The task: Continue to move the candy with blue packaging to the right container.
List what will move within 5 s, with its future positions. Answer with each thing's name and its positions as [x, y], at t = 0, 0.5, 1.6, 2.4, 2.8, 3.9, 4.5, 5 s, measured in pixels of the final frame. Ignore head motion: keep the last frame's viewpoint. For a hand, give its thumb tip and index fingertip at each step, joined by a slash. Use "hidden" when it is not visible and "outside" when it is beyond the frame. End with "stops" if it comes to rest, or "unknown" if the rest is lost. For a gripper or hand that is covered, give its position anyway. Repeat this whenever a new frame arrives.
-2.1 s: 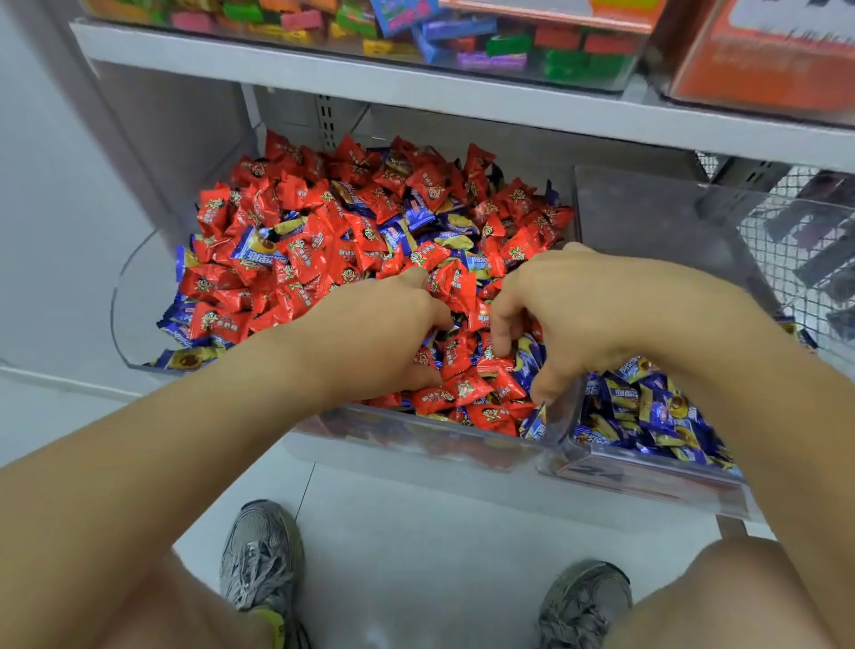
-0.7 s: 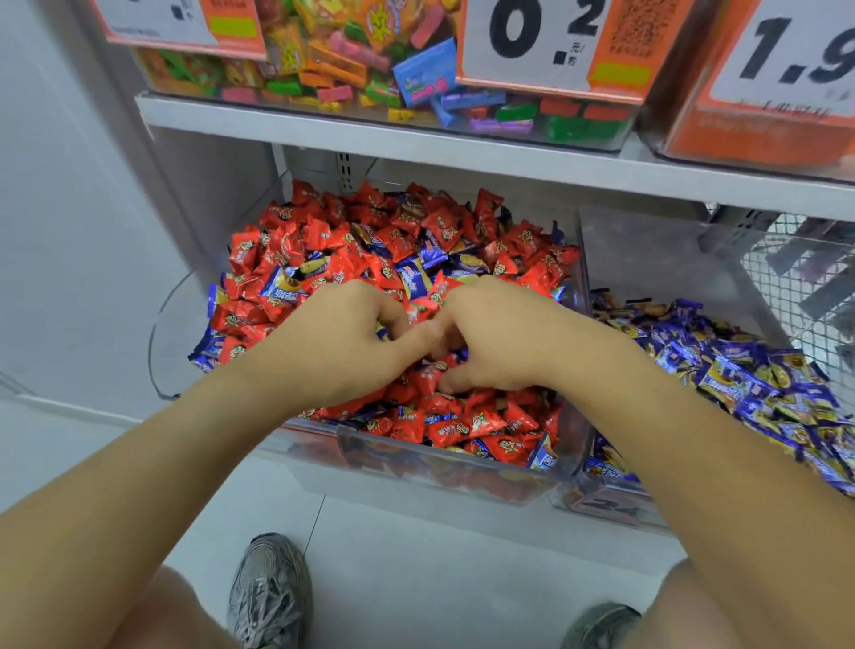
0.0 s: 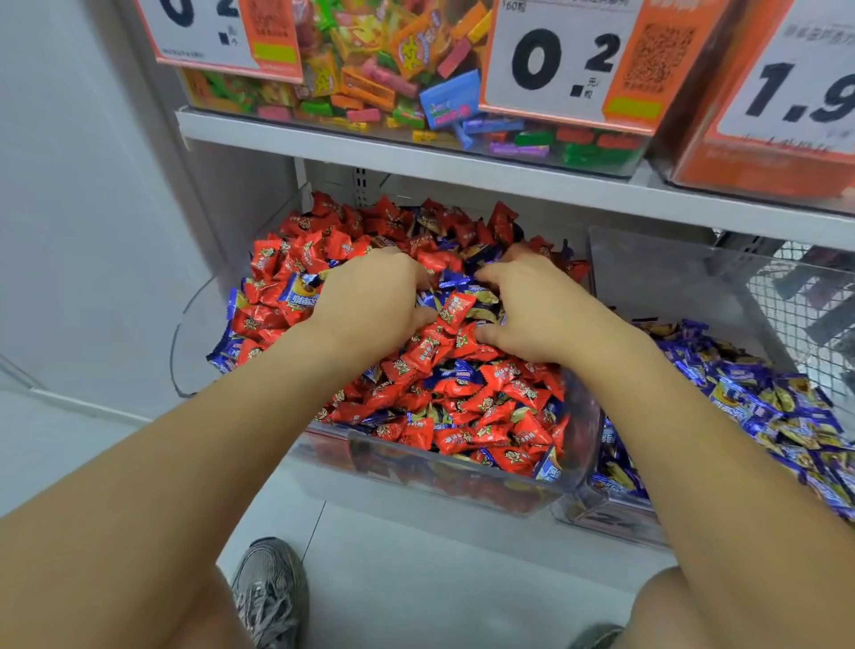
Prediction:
bunch of blue-wrapped candies: [427, 300] [420, 281] hidden hidden hidden hidden hidden hidden
bunch of blue-wrapped candies: [484, 294] [500, 264] hidden hidden hidden hidden hidden hidden
bunch of blue-wrapped candies: hidden hidden hidden hidden hidden [370, 271] [412, 316] [424, 318]
bunch of blue-wrapped candies: hidden hidden hidden hidden [463, 293] [453, 315] [495, 257] [486, 310]
left hand: [442, 303]/[431, 272] [439, 275]/[420, 286] [770, 433]/[769, 349] [473, 333]/[453, 327] [454, 318]/[431, 250] [410, 258]/[408, 275] [447, 313]/[432, 322] [422, 281]/[415, 302]
right hand: [474, 329]/[483, 290] [483, 277]/[482, 259] [782, 393]/[769, 326] [462, 299]/[453, 219] [446, 332]/[433, 297] [458, 324]/[455, 317] [494, 274]/[503, 255] [466, 346]/[463, 297]

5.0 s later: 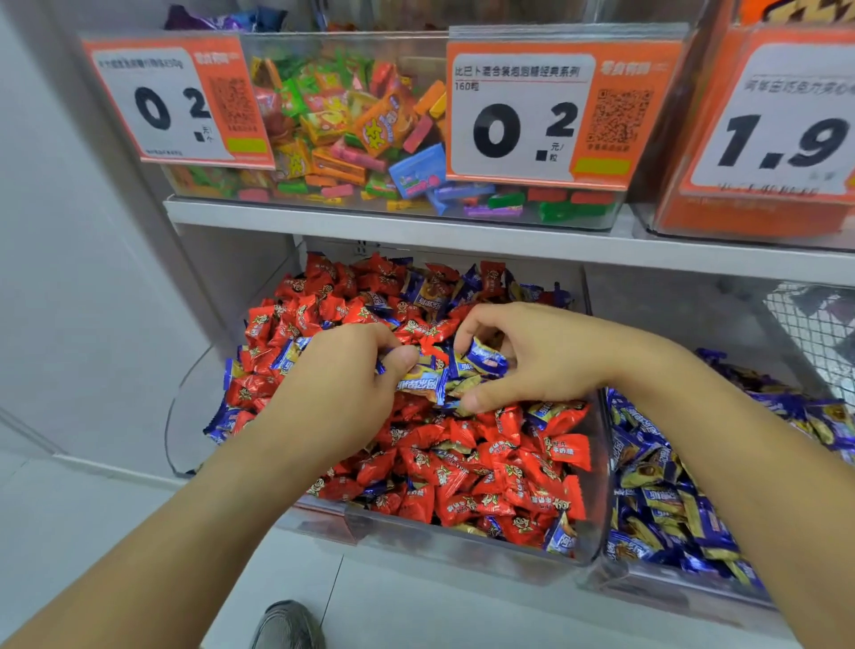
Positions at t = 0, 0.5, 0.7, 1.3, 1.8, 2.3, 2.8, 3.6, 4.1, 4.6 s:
bunch of blue-wrapped candies: [417, 379] [407, 350] [410, 332] [640, 355] hidden hidden hidden hidden hidden hidden
bunch of blue-wrapped candies: [481, 364] [476, 342] [471, 331] [764, 383] outside hidden hidden hidden hidden hidden
bunch of blue-wrapped candies: hidden hidden hidden hidden hidden hidden [445, 367] [441, 369] [420, 336] [409, 339]
bunch of blue-wrapped candies: hidden hidden hidden hidden hidden hidden [529, 358] [522, 342] [505, 321] [472, 327]
left hand: [412, 340]/[407, 362] [400, 315]/[390, 350] [394, 295]/[386, 337] [643, 347]/[655, 344] [687, 417]/[684, 396] [499, 457]/[494, 423] [402, 430]/[437, 396] [451, 384]/[466, 348] [433, 338]/[447, 322] [425, 339]/[431, 319]
right hand: [463, 404]/[457, 350] [463, 361]/[468, 324] [466, 343]/[478, 310] [765, 392]/[747, 358] [842, 389]/[845, 330] [523, 394]/[510, 369] [499, 365]/[484, 359] [495, 331]/[477, 306] [477, 309]/[481, 320] [458, 350]/[458, 313]

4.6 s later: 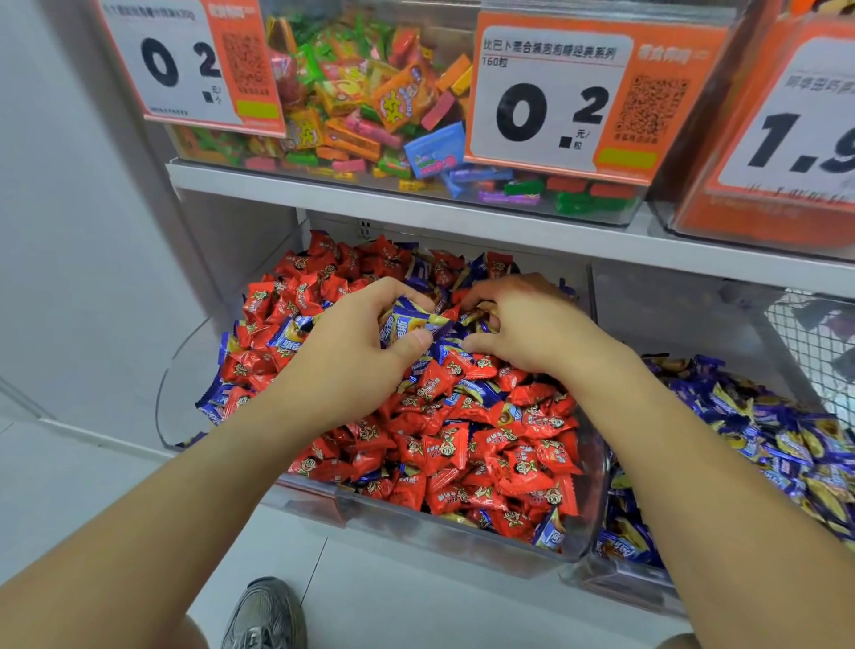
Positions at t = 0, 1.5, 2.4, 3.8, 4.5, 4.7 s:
bunch of blue-wrapped candies: [474, 318] [789, 387] hidden hidden hidden hidden
bunch of blue-wrapped candies: hidden hidden hidden [443, 334] [427, 314] [426, 314]
bunch of blue-wrapped candies: hidden hidden hidden [526, 299] [493, 333] [505, 324]
left hand: [429, 327]/[436, 307] [729, 465]/[750, 345] [451, 394]/[452, 359] [454, 338]/[465, 297] [431, 312]/[442, 311] [427, 312]/[439, 310]
right hand: [459, 340]/[462, 303] [771, 392]/[748, 351] [434, 360]/[420, 301] [479, 313]/[496, 316] [466, 358]/[479, 331] [478, 347]/[473, 337]

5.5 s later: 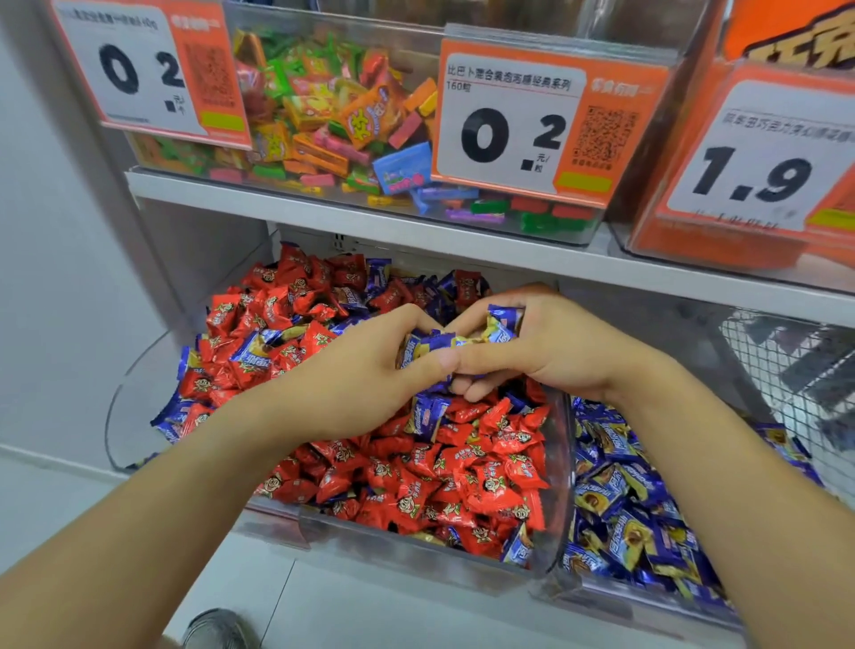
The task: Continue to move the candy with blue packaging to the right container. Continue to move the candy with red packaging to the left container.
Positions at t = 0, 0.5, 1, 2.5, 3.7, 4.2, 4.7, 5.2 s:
bunch of blue-wrapped candies: [425, 351] [393, 326] [421, 324] hidden hidden hidden hidden hidden
bunch of blue-wrapped candies: [497, 327] [474, 347] [538, 347] hidden hidden hidden hidden hidden
bunch of blue-wrapped candies: hidden hidden hidden hidden [291, 379] [268, 358] [325, 366] [337, 378]
bunch of blue-wrapped candies: hidden hidden hidden hidden hidden [352, 422] [375, 364] [394, 338]
left hand: [456, 353]/[449, 345] [385, 284]/[394, 279] [418, 303]/[430, 291] [308, 410]/[284, 356] [311, 410]/[308, 364] [304, 368]/[277, 335] [347, 378]/[336, 335] [338, 379]/[334, 364]
right hand: [455, 364]/[447, 352] [436, 392]/[440, 353] [497, 370]/[504, 359] [272, 410]/[263, 340] [365, 352]/[365, 334] [369, 412]/[380, 386] [346, 376]/[356, 367] [391, 331]/[373, 340]

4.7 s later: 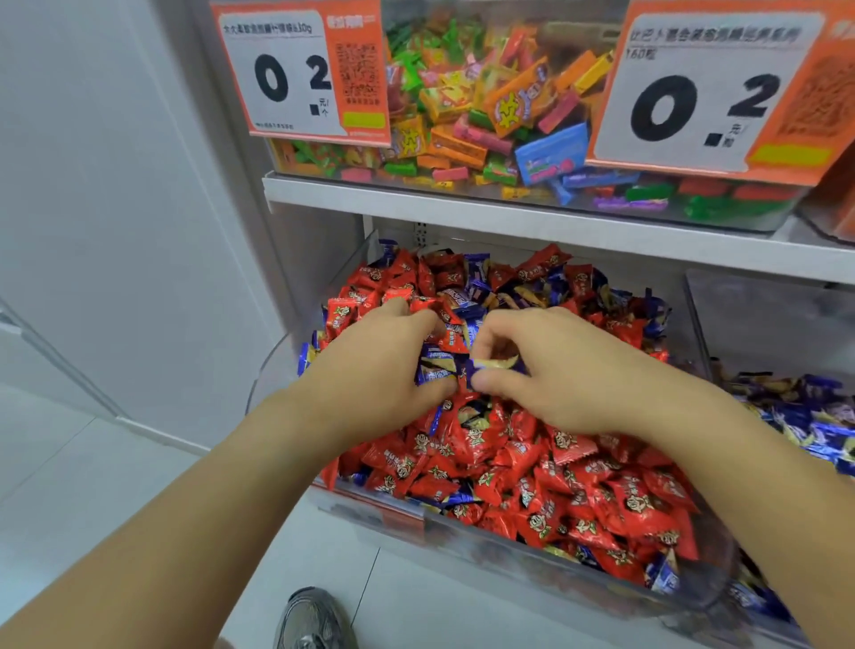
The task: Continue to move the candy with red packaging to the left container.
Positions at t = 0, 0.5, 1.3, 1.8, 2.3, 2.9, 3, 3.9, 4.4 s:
bunch of blue-wrapped candies: [434, 365] [447, 378] [411, 304] [406, 309] [496, 315] [830, 460] outside hidden hidden
bunch of blue-wrapped candies: [494, 365] [512, 338] [495, 322] [452, 318] [580, 336] outside outside hidden hidden
left hand: [459, 378]/[444, 334] [449, 378]/[444, 363] [404, 295]/[408, 300] [393, 296]/[394, 299] [490, 305]/[496, 325] outside outside [520, 358]/[488, 363] [463, 349]/[438, 320]
right hand: [462, 377]/[472, 368] [506, 330]/[488, 340] [464, 344]/[482, 316] [433, 344]/[436, 286] [549, 312]/[535, 326] outside outside [484, 315]/[489, 278] [451, 322]/[467, 250]

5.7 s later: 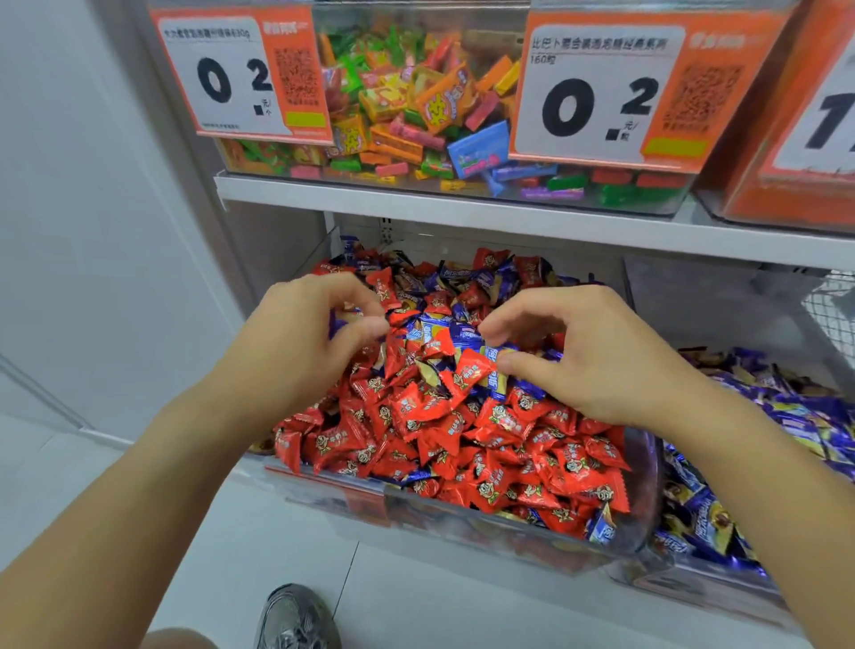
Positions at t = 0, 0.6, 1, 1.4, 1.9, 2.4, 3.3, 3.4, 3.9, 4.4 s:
bunch of blue-wrapped candies: [347, 321] [406, 359] [397, 330] [422, 331] [435, 348] [464, 352] [444, 349] [442, 347] [450, 341] [711, 340]
bunch of blue-wrapped candies: hidden [554, 373] [529, 345] [520, 357] [503, 323] [530, 315] [522, 351] [520, 346] [525, 306] [810, 346]
left hand: [386, 317]/[384, 324] [439, 369]/[427, 372] [411, 326]/[392, 337] [428, 326]/[444, 348] [448, 335]/[433, 361] [490, 327]/[467, 355] [448, 320]/[448, 316] [439, 313]/[439, 313] [441, 307]/[443, 307] [768, 320]/[754, 330]
right hand: [493, 360]/[478, 328] [527, 393]/[503, 343] [515, 352]/[474, 324] [491, 382]/[511, 365] [503, 329]/[523, 329] [531, 317]/[555, 319] [496, 366]/[500, 344] [497, 354]/[506, 334] [514, 295]/[510, 299] [779, 298]/[735, 325]

